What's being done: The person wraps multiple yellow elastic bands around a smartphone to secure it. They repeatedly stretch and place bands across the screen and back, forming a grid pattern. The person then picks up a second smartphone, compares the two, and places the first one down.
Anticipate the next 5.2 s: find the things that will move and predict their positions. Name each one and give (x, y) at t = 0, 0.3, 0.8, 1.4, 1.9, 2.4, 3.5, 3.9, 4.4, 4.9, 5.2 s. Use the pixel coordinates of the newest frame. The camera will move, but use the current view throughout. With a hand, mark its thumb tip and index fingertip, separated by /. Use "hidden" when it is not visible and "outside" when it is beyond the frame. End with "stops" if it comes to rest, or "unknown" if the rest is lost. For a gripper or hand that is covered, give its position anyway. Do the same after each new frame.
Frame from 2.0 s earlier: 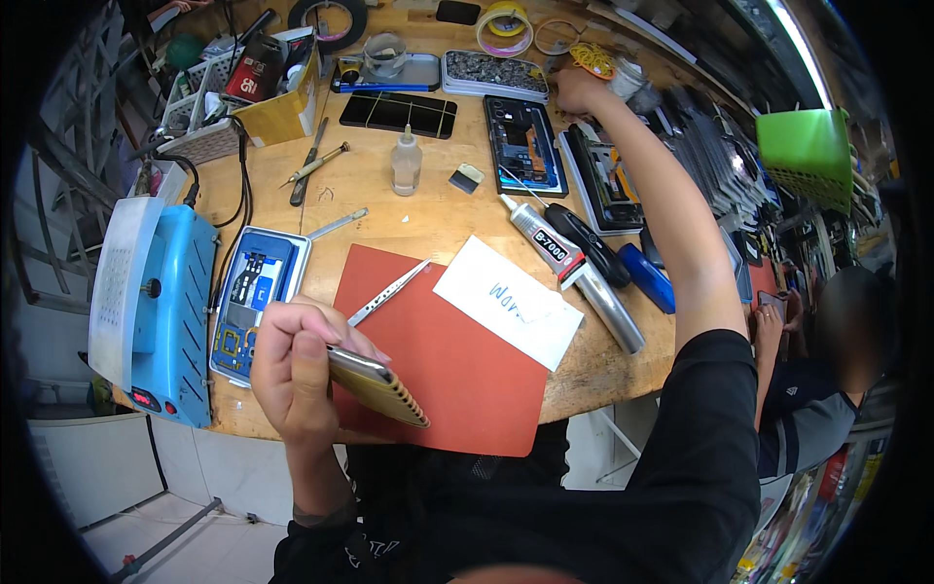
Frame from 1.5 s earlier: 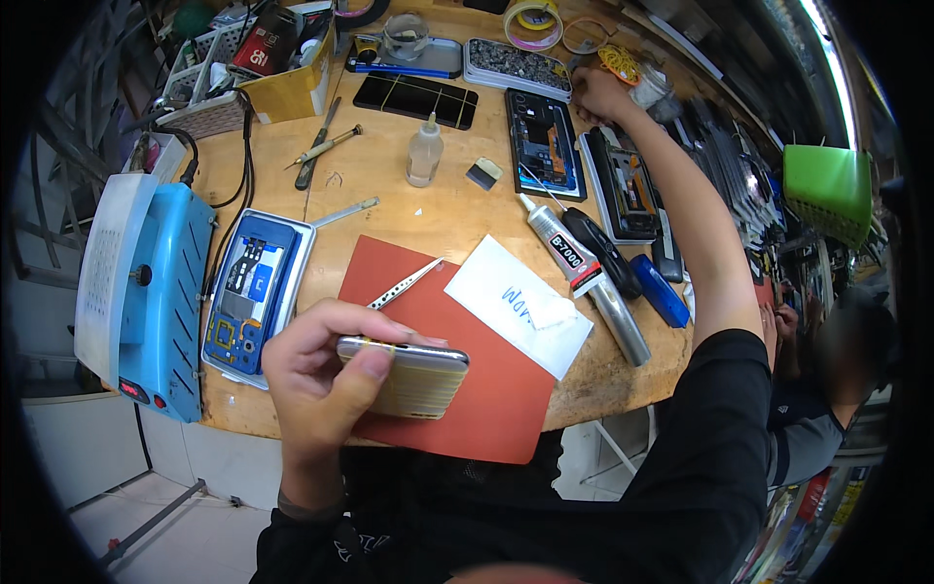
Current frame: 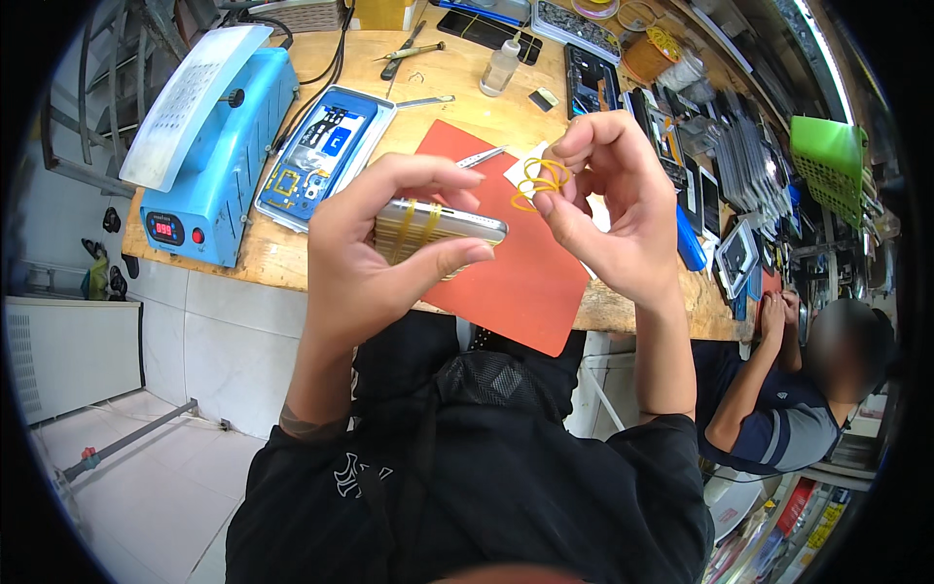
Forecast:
silver smartphone with a grid of yellow bands: (438, 238) (441, 236) (458, 218) (404, 196) (398, 199) (418, 193) (409, 191) (413, 190) (429, 198) (419, 194) (418, 190)
yellow rubber band: (539, 180) (512, 185) (500, 161) (444, 192) (421, 220) (432, 201) (422, 199) (415, 199) hidden hidden hidden
left hand: (484, 244)/(468, 171) (485, 242)/(494, 149) (495, 197)/(492, 140) (376, 139)/(371, 128) (360, 150)/(350, 133) (411, 135)/(392, 126) (376, 129)/(375, 114) (379, 132)/(385, 120) (397, 137)/(395, 126) (374, 135)/(372, 130) (368, 136)/(361, 135)
right hand: (540, 199)/(559, 149) (516, 207)/(527, 155) (510, 178)/(523, 128) (495, 241)/(527, 243) (472, 269)/(506, 272) (485, 286)/(507, 275) (459, 260)/(471, 221) (454, 260)/(460, 233) (472, 264)/(482, 228) (639, 78)/(641, 72) (627, 80)/(627, 72)

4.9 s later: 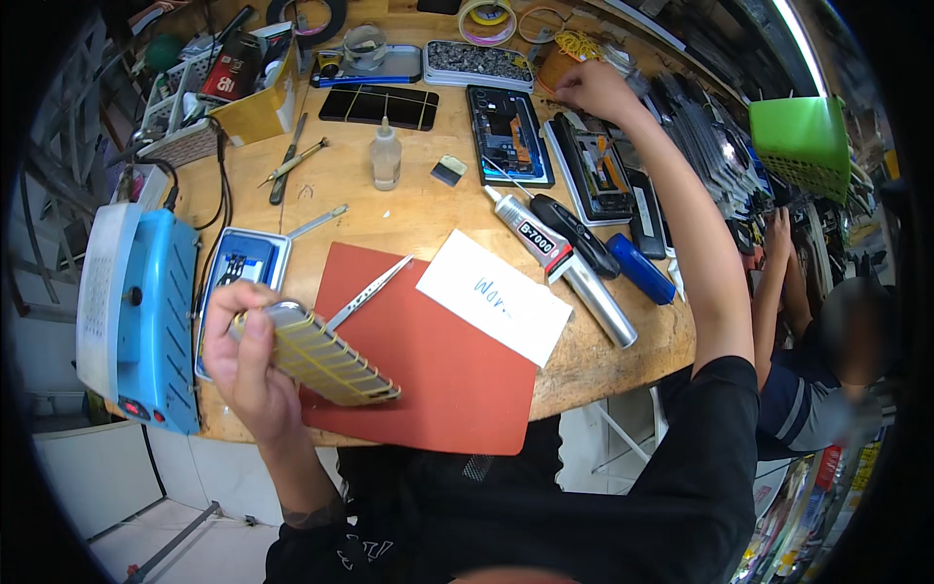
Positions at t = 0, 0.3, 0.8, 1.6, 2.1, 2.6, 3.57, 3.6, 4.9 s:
left hand: (256, 316)/(258, 301) (248, 326)/(248, 312) (244, 329)/(243, 318) (243, 331)/(242, 319) (246, 329)/(244, 318) (245, 329)/(242, 318) (246, 333)/(244, 321) (245, 333)/(244, 321) (267, 318)/(260, 302)
right hand: (560, 96)/(561, 88) (549, 99)/(548, 89) (550, 100)/(552, 95) (559, 116)/(566, 114) (546, 111)/(548, 109) (524, 66)/(527, 61) (554, 99)/(554, 97) (552, 104)/(552, 103) (575, 86)/(575, 92)

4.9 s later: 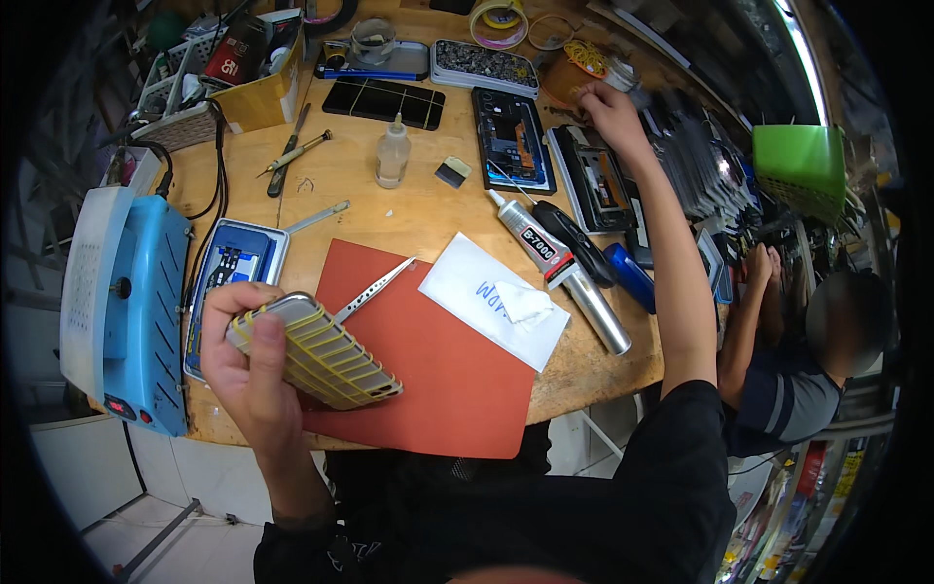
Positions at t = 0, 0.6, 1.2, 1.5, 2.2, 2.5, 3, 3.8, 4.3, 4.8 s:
silver smartphone with a grid of yellow bands: (324, 355) (373, 388) (365, 386) (342, 374) (305, 378) (448, 411) (503, 379) (474, 377) stops
yellow rubber band: hidden (444, 286) (409, 339) (385, 348) (320, 374) hidden hidden hidden hidden hidden
left hand: (269, 317)/(260, 299) (410, 364)/(375, 326) (393, 342)/(380, 308) (319, 332)/(312, 289) (240, 356)/(234, 305) (484, 502)/(495, 503) (472, 452)/(443, 363) (465, 420)/(437, 331) (452, 434)/(434, 323) (453, 438)/(432, 324)
right hand: (579, 95)/(578, 101) (463, 305)/(472, 289) (440, 359)/(450, 352) (433, 382)/(438, 374) (428, 428)/(419, 406) (535, 353)/(414, 361) (560, 341)/(476, 338) (529, 340)/(473, 339) (531, 333)/(450, 326) (534, 336)/(451, 330)

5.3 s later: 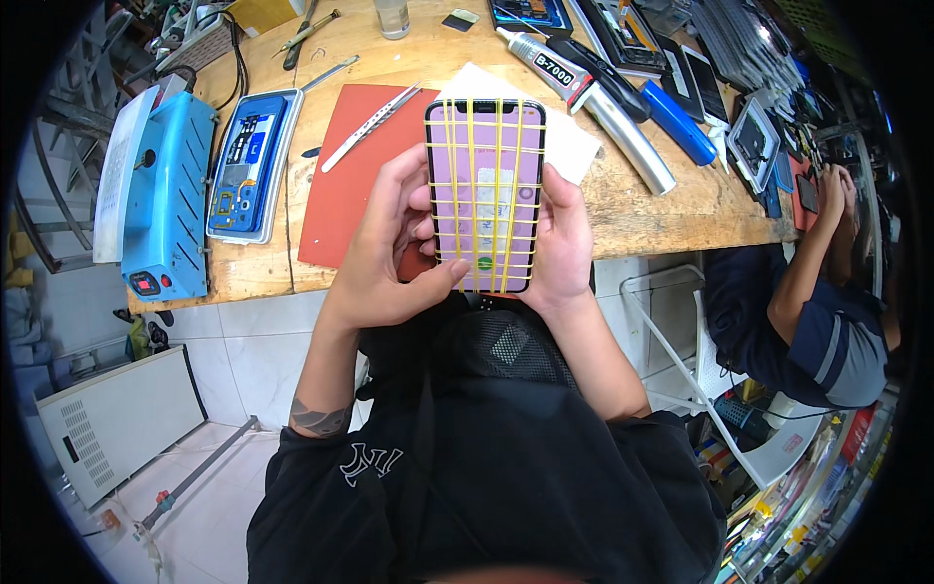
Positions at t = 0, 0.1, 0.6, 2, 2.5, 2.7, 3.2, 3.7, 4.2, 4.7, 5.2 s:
silver smartphone with a grid of yellow bands: (486, 196) (486, 196) (482, 216) (474, 222) (481, 229) (488, 223) (537, 162) stops
black smartphone with a few thin bands: hidden hidden hidden outside outside outside (437, 39) (451, 42) (484, 44) (489, 44) (466, 43)
left hand: (467, 266)/(441, 146) (467, 265)/(443, 148) (455, 239)/(447, 155) (398, 7)/outside outside outside (451, 9)/outside outside (507, 96)/outside (506, 97)/outside outside
right hand: (549, 165)/(463, 156) (548, 166)/(461, 158) (556, 177)/(467, 167) (534, 184)/(422, 199) (536, 187)/(428, 202) (561, 173)/(436, 186) (618, 128)/(521, 98) (615, 136)/(525, 105) (613, 132)/(534, 98) (598, 130)/(529, 102) (584, 131)/(523, 101)

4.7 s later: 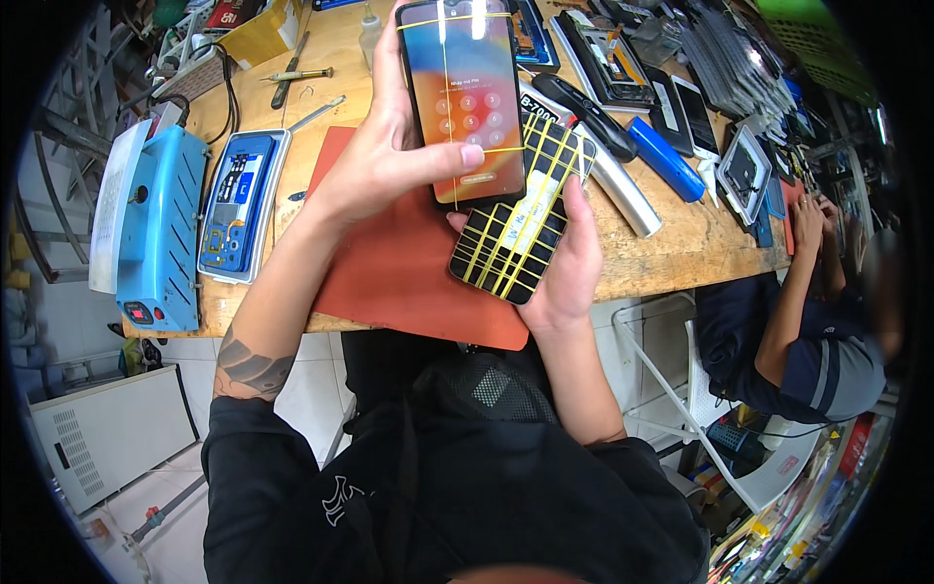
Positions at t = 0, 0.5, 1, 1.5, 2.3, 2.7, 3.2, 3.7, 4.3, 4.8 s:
silver smartphone with a grid of yellow bands: (522, 212) (521, 211) (518, 206) (517, 204) (516, 203) (506, 205) (499, 193) (511, 192) (482, 200) (477, 199)
black smartphone with a few thin bands: (463, 99) (446, 101) (418, 79) (388, 77) (381, 78) (385, 78) (402, 102) (398, 106) (396, 105) (401, 114)
left hand: (484, 149)/(422, 8) (368, 41)/outside (297, 26)/outside (301, 15)/outside (275, 22)/outside (275, 29)/outside (298, 25)/outside (299, 34)/(419, 8) (292, 38)/(412, 7) (304, 30)/outside
right hand: (580, 176)/(511, 147) (566, 177)/(506, 146) (565, 176)/(499, 154) (568, 176)/(496, 155) (566, 174)/(495, 152) (500, 204)/(486, 159) (457, 199)/(481, 142) (459, 197)/(483, 146) (434, 204)/(462, 145) (426, 205)/(468, 135)

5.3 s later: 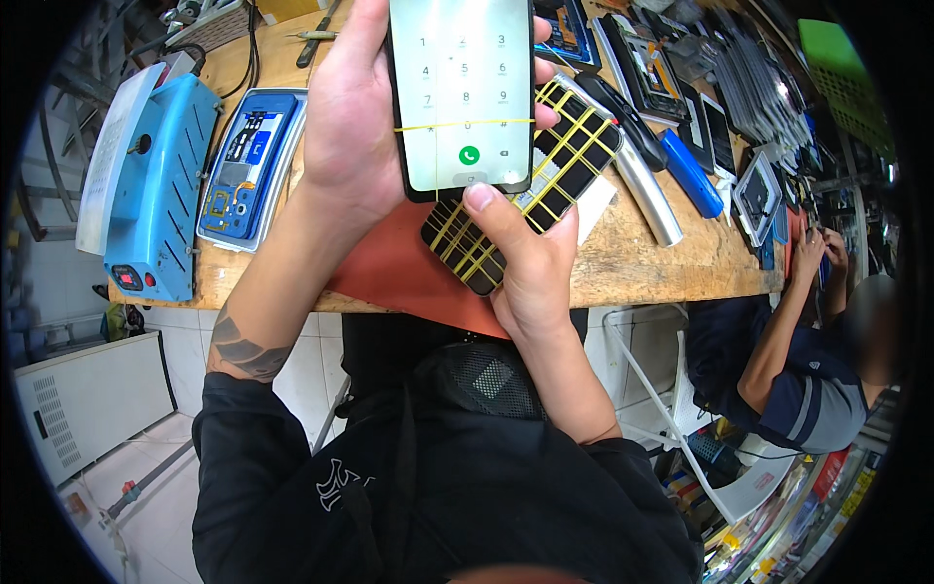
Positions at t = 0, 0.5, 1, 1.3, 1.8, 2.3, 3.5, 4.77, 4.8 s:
silver smartphone with a grid of yellow bands: (525, 190) (527, 194) (528, 195) (527, 196) (524, 196) (522, 196) (520, 198) (603, 124) (604, 115)
black smartphone with a few thin bands: (463, 88) (445, 62) (436, 69) (435, 70) (438, 72) (440, 71) (411, 56) (440, 65) (442, 65)
left hand: outside outside (360, 8)/(478, 2) (365, 10)/(476, 5) (363, 12)/(472, 16) (363, 1)/(481, 1) outside outside/(502, 25) outside/(499, 22)
right hand: (468, 189)/(509, 125) (499, 193)/(514, 141) (503, 187)/(504, 149) (509, 185)/(505, 150) (506, 184)/(502, 149) (506, 186)/(503, 152) (509, 186)/(499, 156) (646, 99)/(597, 74) (651, 83)/(598, 54)

